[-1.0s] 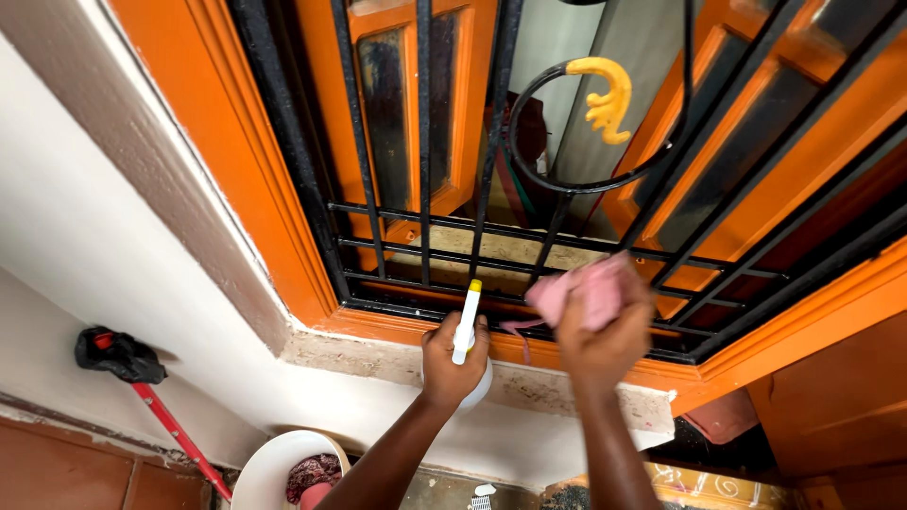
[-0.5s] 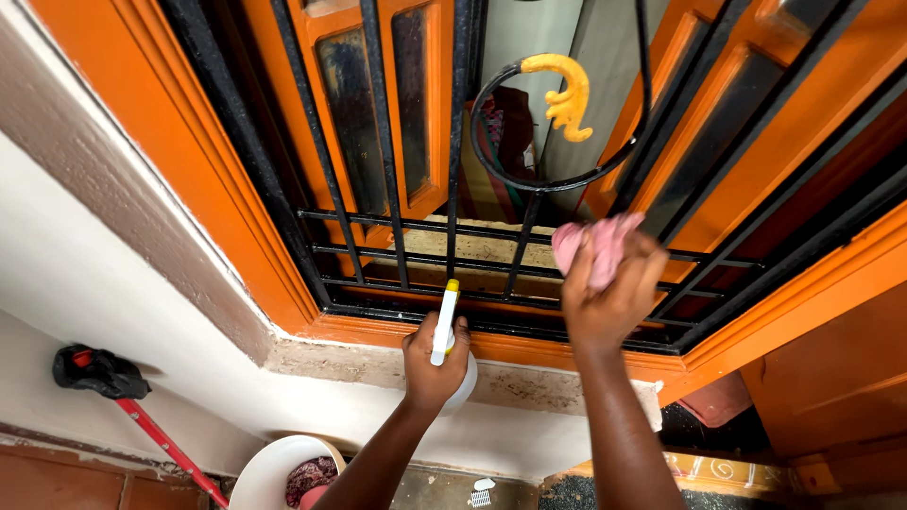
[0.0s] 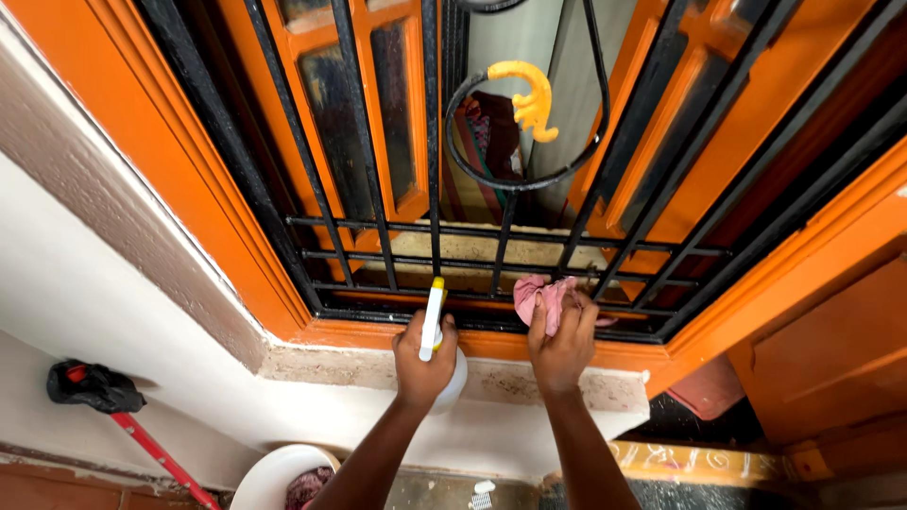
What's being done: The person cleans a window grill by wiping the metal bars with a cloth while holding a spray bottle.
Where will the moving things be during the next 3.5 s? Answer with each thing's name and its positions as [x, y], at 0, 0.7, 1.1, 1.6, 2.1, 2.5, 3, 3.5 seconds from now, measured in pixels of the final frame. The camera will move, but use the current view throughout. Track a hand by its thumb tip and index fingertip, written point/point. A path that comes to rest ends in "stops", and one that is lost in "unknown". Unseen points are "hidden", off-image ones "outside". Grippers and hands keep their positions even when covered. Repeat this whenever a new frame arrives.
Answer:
white spray bottle with yellow nozzle: [435, 343] [477, 344] [495, 344] [512, 350] [533, 343] [531, 342] [559, 346] [566, 344]
pink cloth: [546, 300] [645, 218] [627, 253] [598, 293] [654, 240] [611, 269] [599, 303] [748, 237]
left hand: [453, 319]/[443, 336] [496, 324]/[487, 339] [512, 325]/[506, 334] [529, 333]/[527, 325] [548, 329]/[548, 320] [548, 331]/[547, 324] [574, 341]/[571, 329] [580, 335]/[581, 336]
right hand: [542, 297]/[565, 290] [644, 199]/[679, 204] [621, 241]/[647, 246] [592, 292]/[615, 293] [651, 230]/[683, 224] [606, 262]/[628, 266] [586, 304]/[610, 298] [745, 225]/[779, 227]

